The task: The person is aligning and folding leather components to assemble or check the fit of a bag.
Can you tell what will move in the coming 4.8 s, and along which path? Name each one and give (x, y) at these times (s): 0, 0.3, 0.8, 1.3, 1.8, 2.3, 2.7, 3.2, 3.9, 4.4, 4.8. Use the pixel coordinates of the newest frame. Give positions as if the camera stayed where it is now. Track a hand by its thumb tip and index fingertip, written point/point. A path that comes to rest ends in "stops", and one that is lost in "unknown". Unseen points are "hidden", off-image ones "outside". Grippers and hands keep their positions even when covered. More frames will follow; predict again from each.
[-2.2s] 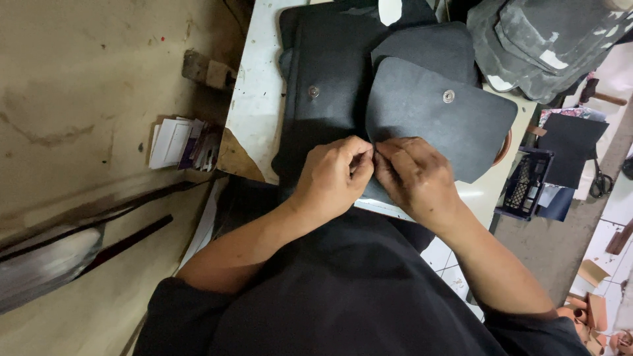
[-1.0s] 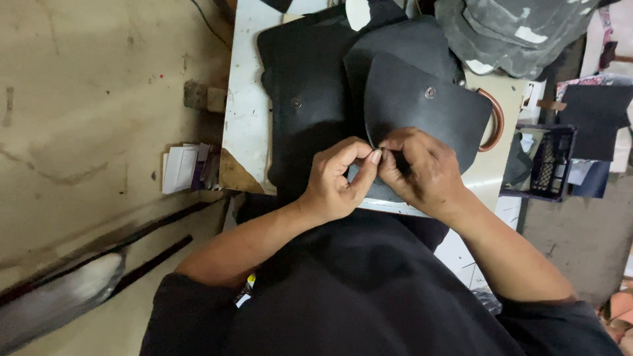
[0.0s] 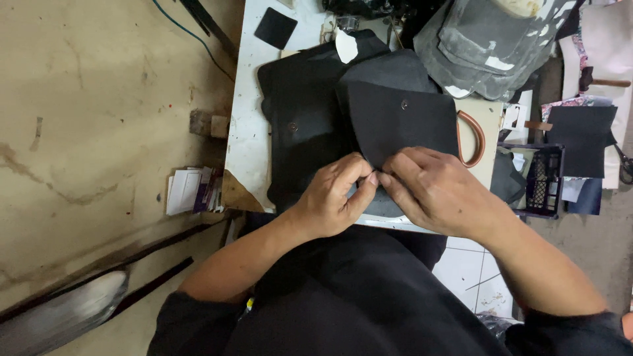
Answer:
black leather flap with metal snap: (401, 127) (405, 130) (414, 186) (432, 194) (402, 203) (393, 208) (396, 208) (411, 176) (422, 118) (409, 130) (395, 137)
left hand: (374, 176)/(367, 186) (373, 182)/(369, 190) (381, 182)/(364, 202) (390, 192)/(381, 210) (391, 189)/(384, 215) (394, 180)/(387, 205) (395, 187)/(387, 218) (415, 184)/(391, 202) (456, 152)/(423, 175) (437, 173)/(401, 185) (428, 176)/(410, 183)
right hand: (379, 180)/(387, 179) (378, 178)/(399, 190) (391, 179)/(392, 191) (402, 204)/(401, 216) (398, 186)/(407, 216) (391, 184)/(402, 212) (391, 188)/(405, 217) (430, 202)/(426, 167) (468, 166)/(465, 134) (453, 185)/(443, 165) (446, 191)/(435, 167)

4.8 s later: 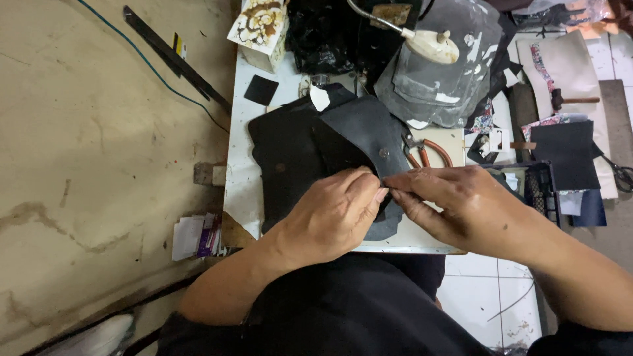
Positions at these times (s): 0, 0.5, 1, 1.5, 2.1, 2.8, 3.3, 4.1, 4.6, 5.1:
black leather flap with metal snap: (350, 164) (356, 168) (351, 173) (345, 174) (359, 172) (353, 177) (353, 165) (363, 176) (365, 170) (371, 160)
left hand: (383, 193)/(370, 201) (387, 201)/(376, 206) (384, 190)/(371, 208) (380, 182)/(366, 206) (391, 192)/(383, 213) (379, 183)/(367, 204) (380, 181)/(376, 202) (393, 208)/(384, 218) (381, 200)/(361, 213) (392, 190)/(373, 192)
right hand: (396, 203)/(385, 185) (402, 206)/(396, 194) (391, 185)/(391, 187) (390, 182)/(377, 179) (406, 196)/(391, 194) (404, 185)/(389, 179) (401, 181)/(382, 181) (402, 180)/(397, 173) (409, 169)/(397, 172) (390, 187)/(404, 196)

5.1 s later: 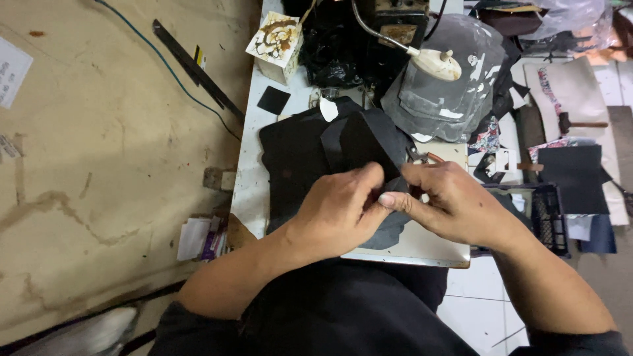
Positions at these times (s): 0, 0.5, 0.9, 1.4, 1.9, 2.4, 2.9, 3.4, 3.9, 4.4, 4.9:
black leather flap with metal snap: (374, 166) (388, 205) (390, 205) (374, 185) (372, 171) (373, 169) (367, 167) (362, 169) (373, 159) (361, 153) (358, 146)
left hand: (392, 196)/(375, 197) (389, 215)/(371, 242) (357, 207)/(341, 234) (356, 179)/(349, 197) (370, 186)/(376, 165) (377, 195)/(378, 177) (373, 192)/(376, 180) (372, 186)/(376, 176) (358, 149)/(353, 126) (372, 195)/(373, 181) (366, 177)/(369, 174)
right hand: (391, 193)/(404, 202) (408, 204)/(436, 221) (414, 198)/(441, 216) (392, 195)/(409, 210) (392, 204)/(382, 181) (391, 191)/(383, 188) (385, 189)/(386, 188) (384, 187)/(389, 180) (386, 155)/(441, 84) (371, 148)/(373, 135) (375, 212)/(376, 200)

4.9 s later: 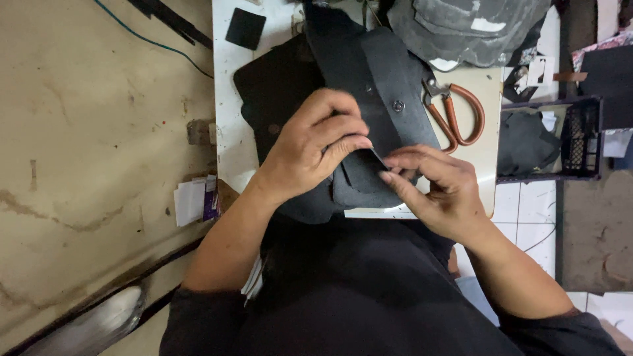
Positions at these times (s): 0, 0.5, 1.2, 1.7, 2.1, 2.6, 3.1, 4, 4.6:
left hand: (368, 137)/(372, 133) (356, 179)/(357, 165) (354, 181)/(357, 168) (350, 178)/(353, 172) (349, 178)/(354, 173) (352, 178)/(353, 175) (348, 175)/(349, 172) (346, 175)/(348, 173) (345, 173)/(343, 180)
right hand: (382, 177)/(384, 162) (367, 173)/(362, 164) (362, 172)/(360, 167) (362, 171)/(359, 167) (358, 175)/(355, 172) (360, 171)/(356, 173) (355, 170)/(352, 169) (357, 170)/(355, 171) (352, 167)/(351, 168)

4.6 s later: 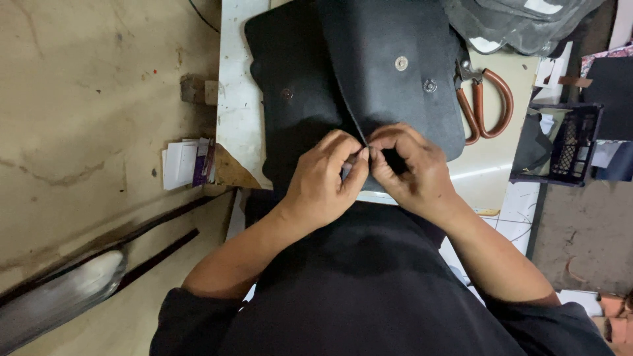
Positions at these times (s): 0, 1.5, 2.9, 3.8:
black leather flap with metal snap: (386, 72) (387, 66) (377, 56) (371, 58)
left hand: (365, 153)/(360, 160) (383, 148)/(372, 166) (375, 139)/(376, 156) (357, 144)/(357, 134)
right hand: (373, 147)/(371, 149) (389, 151)/(385, 150) (396, 146)/(392, 136) (371, 144)/(363, 134)

